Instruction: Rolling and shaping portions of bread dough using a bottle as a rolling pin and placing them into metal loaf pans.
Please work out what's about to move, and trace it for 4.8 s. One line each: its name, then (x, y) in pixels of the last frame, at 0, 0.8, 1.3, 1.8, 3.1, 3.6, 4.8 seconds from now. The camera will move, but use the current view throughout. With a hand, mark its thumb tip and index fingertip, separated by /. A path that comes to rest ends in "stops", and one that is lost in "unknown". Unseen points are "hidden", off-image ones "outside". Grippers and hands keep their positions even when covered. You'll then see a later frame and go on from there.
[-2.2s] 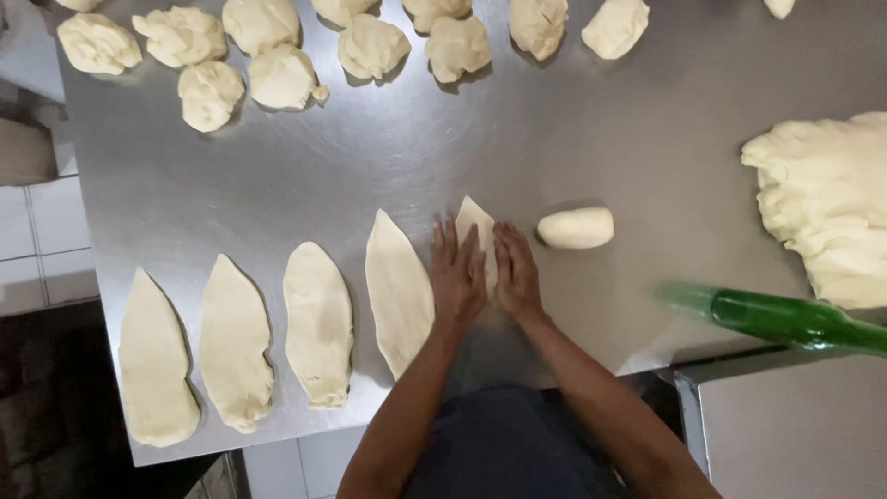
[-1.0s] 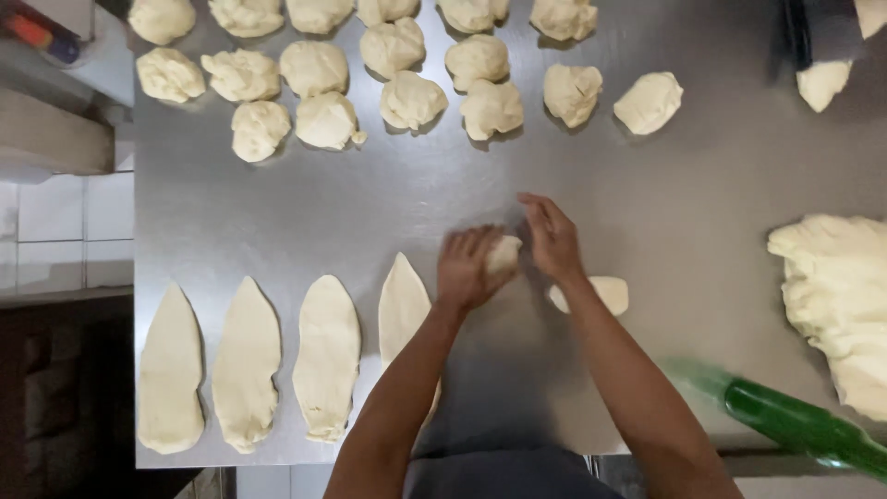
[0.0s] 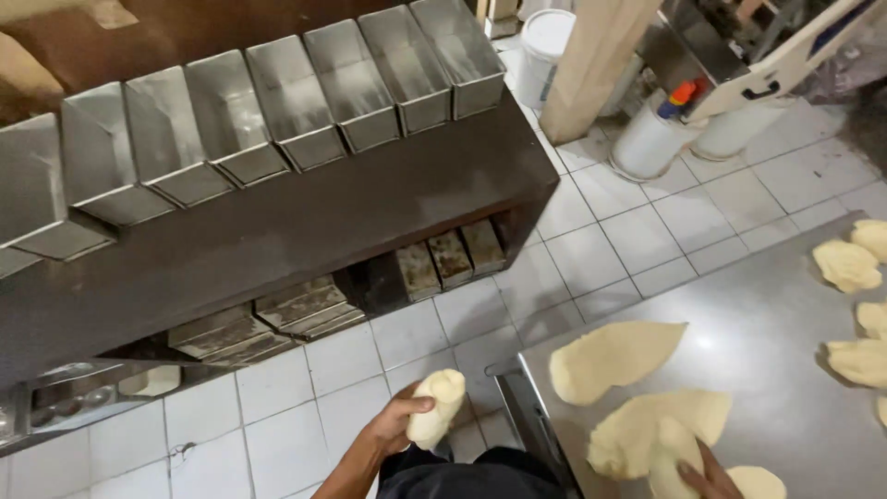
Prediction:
rolled dough log: (698, 435) (457, 52) (462, 93) hidden hidden hidden hidden
dough piece: (435, 408) (325, 307) (354, 208) (443, 28) (441, 37) stops
flattened dough piece: (622, 322) (465, 70) hidden hidden hidden hidden hidden
left hand: (432, 404)/(452, 384) (305, 285)/(315, 280) (342, 191)/(337, 195) (464, 16)/(430, 11) (352, 262)/(342, 261) (425, 287)/(432, 278) outside

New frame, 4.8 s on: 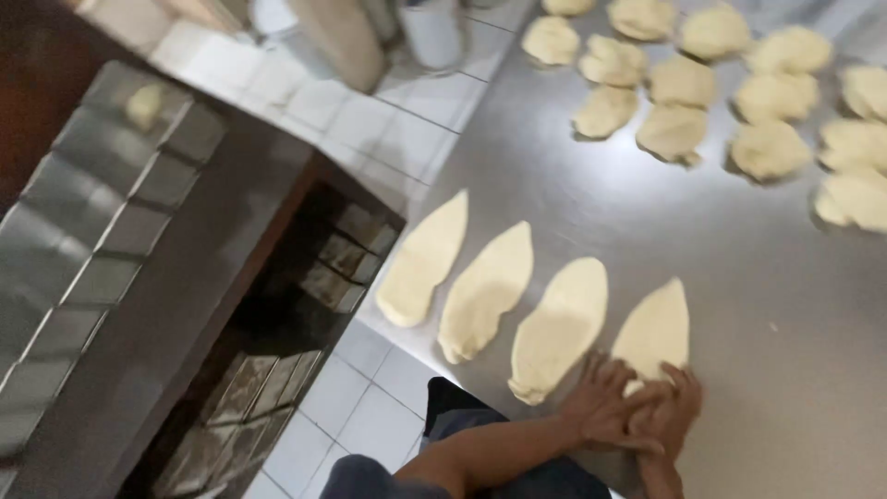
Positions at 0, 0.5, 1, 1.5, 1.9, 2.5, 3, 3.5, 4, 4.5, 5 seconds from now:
left hand: (655, 449)/(660, 385) (658, 391)/(646, 334) (679, 347)/(678, 316) (689, 290)/(688, 272) (694, 262)/(698, 260) (580, 415)/(596, 337) (529, 388)/(548, 369) (558, 347)/(557, 324) (565, 242)/(573, 245) (579, 227)/(589, 235) (609, 292)/(625, 245)
right hand: (644, 388)/(648, 390) (660, 358)/(672, 338) (685, 338)/(686, 319) (717, 293)/(706, 281) (727, 277)/(710, 270) (607, 378)/(641, 349) (535, 386)/(546, 370) (573, 359)/(579, 351) (640, 286)/(629, 277) (636, 242)/(622, 235) (652, 254)/(658, 243)

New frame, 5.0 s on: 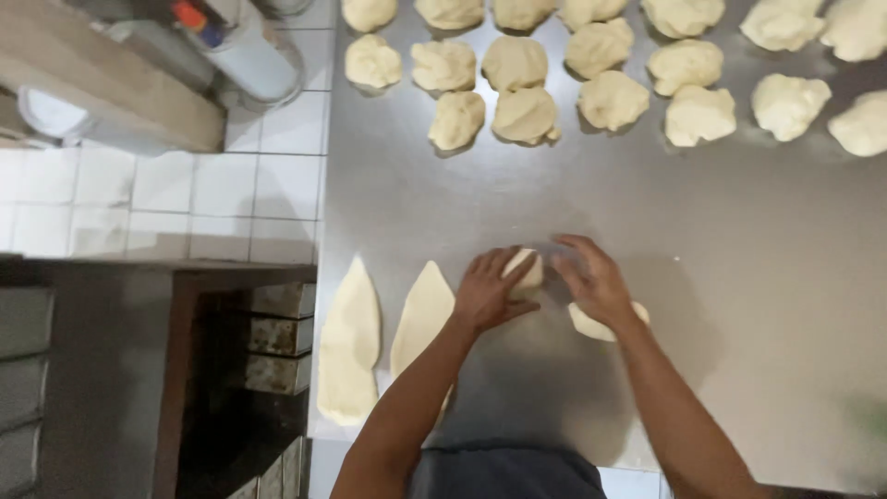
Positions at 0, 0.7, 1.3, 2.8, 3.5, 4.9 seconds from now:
left hand: (535, 302)/(529, 253) (275, 476)/(307, 445) outside outside outside outside/(307, 482)
right hand: (556, 258)/(557, 239) (452, 318)/(440, 275) outside outside outside (383, 468)/(387, 448)

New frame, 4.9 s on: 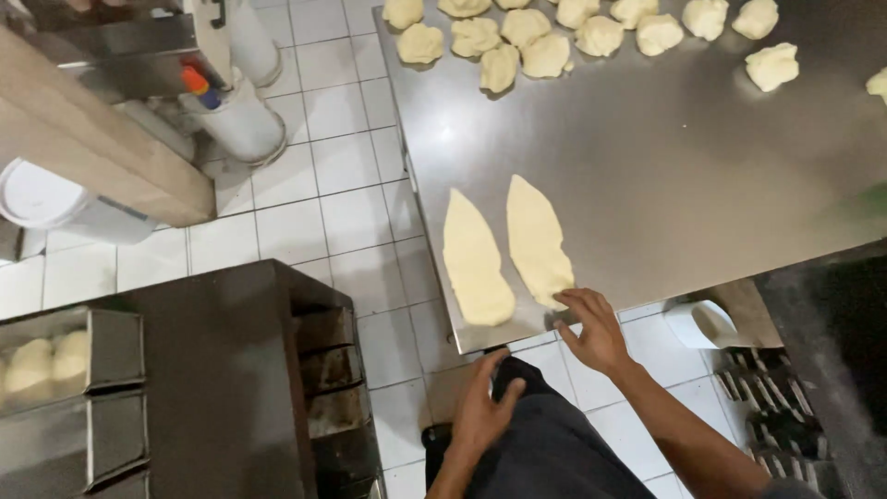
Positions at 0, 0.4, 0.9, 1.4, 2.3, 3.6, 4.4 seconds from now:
left hand: (521, 383)/(503, 350) (563, 285)/(558, 251) (572, 259)/(546, 243) (575, 238)/(545, 211) (528, 172)/(521, 167) (507, 333)/(488, 277) (460, 215)/(454, 203)
right hand: (563, 317)/(560, 298) (570, 287)/(570, 258) (559, 247)/(557, 236) (553, 233)/(548, 215) (552, 165)/(540, 166) (516, 323)/(494, 281) (492, 206)/(485, 195)

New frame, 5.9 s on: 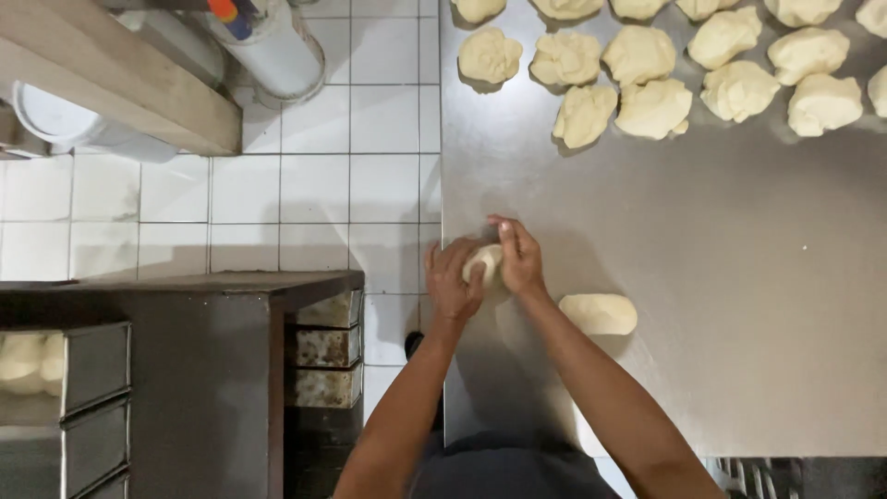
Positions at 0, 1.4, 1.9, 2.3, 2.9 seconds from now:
left hand: (478, 257)/(476, 241) outside outside outside outside

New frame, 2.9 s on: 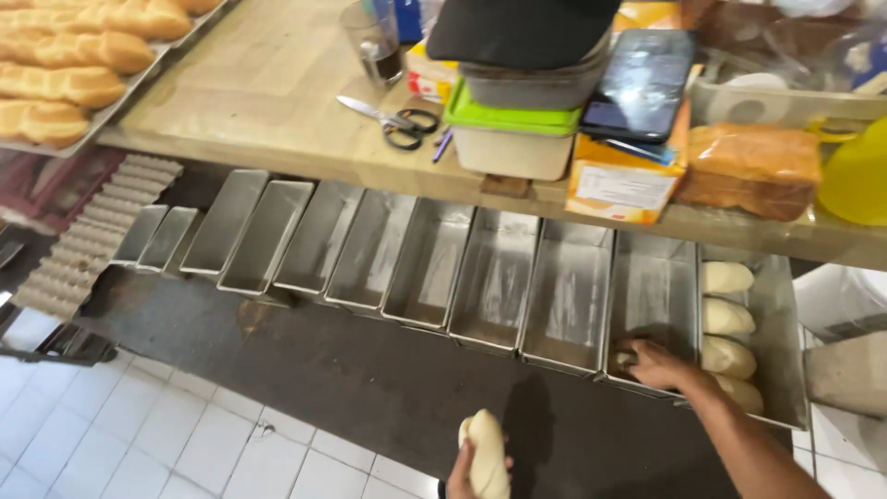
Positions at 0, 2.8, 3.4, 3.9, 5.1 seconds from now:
left hand: (463, 441)/(489, 429) outside outside outside outside
right hand: (626, 360)/(618, 336) outside unknown

